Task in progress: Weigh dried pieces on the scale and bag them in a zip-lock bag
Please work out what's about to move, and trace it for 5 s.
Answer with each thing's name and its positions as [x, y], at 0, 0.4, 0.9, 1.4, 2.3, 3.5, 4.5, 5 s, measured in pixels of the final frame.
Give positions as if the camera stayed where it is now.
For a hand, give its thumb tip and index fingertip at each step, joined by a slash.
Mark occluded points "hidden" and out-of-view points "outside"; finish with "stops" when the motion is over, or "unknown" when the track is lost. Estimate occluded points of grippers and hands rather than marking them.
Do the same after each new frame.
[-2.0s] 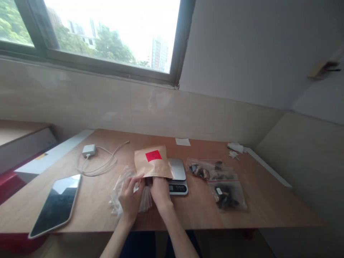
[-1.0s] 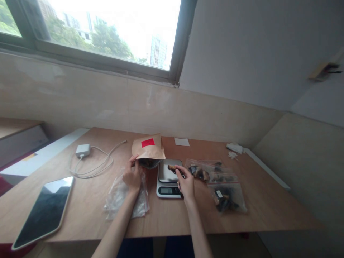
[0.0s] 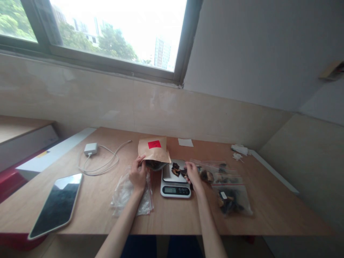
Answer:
right hand: [187, 162]/[184, 163] [188, 162]/[188, 163] [194, 147]/[187, 153] [180, 152]/[179, 154] [185, 155]/[183, 153] [179, 164]/[178, 163] [167, 178]/[159, 174] [149, 165]/[148, 164]

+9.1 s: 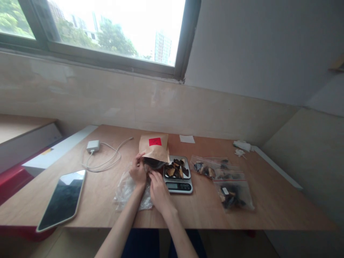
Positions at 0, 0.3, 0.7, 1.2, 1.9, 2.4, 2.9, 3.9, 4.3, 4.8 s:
right hand: [153, 183]/[147, 172] [147, 184]/[144, 172] [152, 185]/[146, 180] [190, 164]/[190, 162] [167, 173]/[160, 171] [149, 164]/[147, 159] [145, 161]/[141, 155] unknown

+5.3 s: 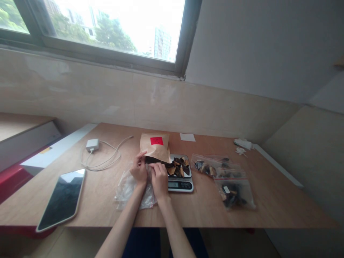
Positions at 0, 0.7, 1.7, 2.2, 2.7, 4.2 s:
brown paper pouch with red label: [156, 147] [156, 148] [158, 146] [161, 135] hidden [157, 131]
left hand: [143, 156]/[145, 152] [144, 156]/[145, 152] [147, 153]/[149, 150] [151, 131]/[150, 130] unknown
right hand: [153, 167]/[148, 165] [192, 174]/[191, 171] [199, 180]/[194, 177] stops

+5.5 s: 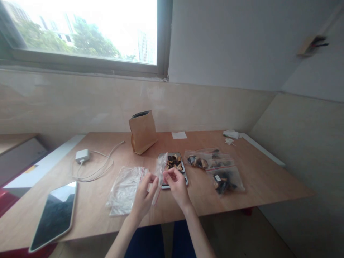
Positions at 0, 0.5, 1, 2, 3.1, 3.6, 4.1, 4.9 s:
clear zip-lock bag: [160, 172] [151, 170] [154, 167] [153, 167] [152, 166] [150, 166] [149, 164] [149, 163]
bunch of dried brown pieces: [174, 163] [174, 163] [170, 164] [169, 164] [160, 161] [156, 168] [162, 167] [163, 164]
left hand: [157, 179]/[156, 185] [145, 166]/[145, 173] [149, 166]/[152, 168] [149, 166]/[151, 169] [149, 167]/[152, 169] [145, 167]/[147, 169] [140, 167]/[144, 165] [140, 167]/[144, 168]
right hand: [164, 172]/[165, 175] [179, 165]/[177, 160] [174, 165]/[175, 156] [177, 164]/[175, 162] [157, 156]/[157, 157] [165, 158]/[161, 158] [162, 168]/[162, 164] [163, 163]/[165, 162]

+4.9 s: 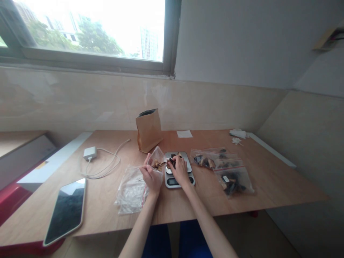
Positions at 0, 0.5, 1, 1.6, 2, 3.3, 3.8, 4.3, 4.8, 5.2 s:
clear zip-lock bag: [156, 161] [157, 162] [158, 163] [159, 164] [158, 162] hidden [157, 163] [157, 161] [158, 158] [176, 166]
bunch of dried brown pieces: [170, 163] [168, 154] [162, 162] [160, 165] [159, 165] hidden [159, 166] [157, 164] [159, 160] [178, 169]
right hand: [170, 162]/[172, 161] [164, 154]/[166, 152] [160, 152]/[160, 153] [163, 148]/[161, 151] [169, 146]/[163, 147] [160, 154]/[161, 145] [161, 154]/[159, 146] [168, 158]/[167, 153] [163, 172]/[163, 160] [192, 161]/[184, 157]

